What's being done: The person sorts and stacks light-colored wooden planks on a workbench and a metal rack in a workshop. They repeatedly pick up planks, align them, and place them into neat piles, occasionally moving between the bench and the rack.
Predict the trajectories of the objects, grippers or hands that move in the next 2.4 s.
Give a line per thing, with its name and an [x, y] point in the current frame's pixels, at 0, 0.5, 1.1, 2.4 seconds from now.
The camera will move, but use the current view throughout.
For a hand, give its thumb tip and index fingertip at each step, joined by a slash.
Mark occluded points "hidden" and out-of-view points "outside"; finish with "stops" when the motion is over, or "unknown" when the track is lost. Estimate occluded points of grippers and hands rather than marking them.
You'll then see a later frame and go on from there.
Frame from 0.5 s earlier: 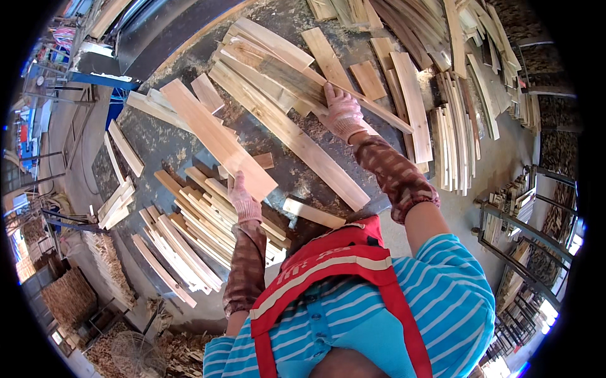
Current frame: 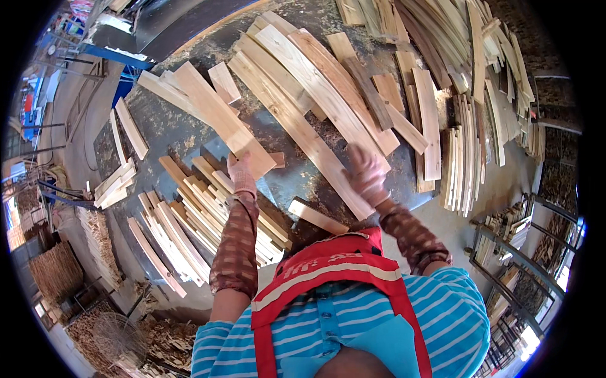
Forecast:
long knotted pale plank: [301, 132] [270, 109] [165, 273] [104, 290]
left hand: [245, 151]/[236, 147] [286, 166]/[276, 151] [166, 300]/[157, 286] [104, 301]/[103, 296]
right hand: [345, 172]/[352, 142] [328, 195]/[342, 162] [234, 292]/[230, 283] [124, 292]/[125, 289]

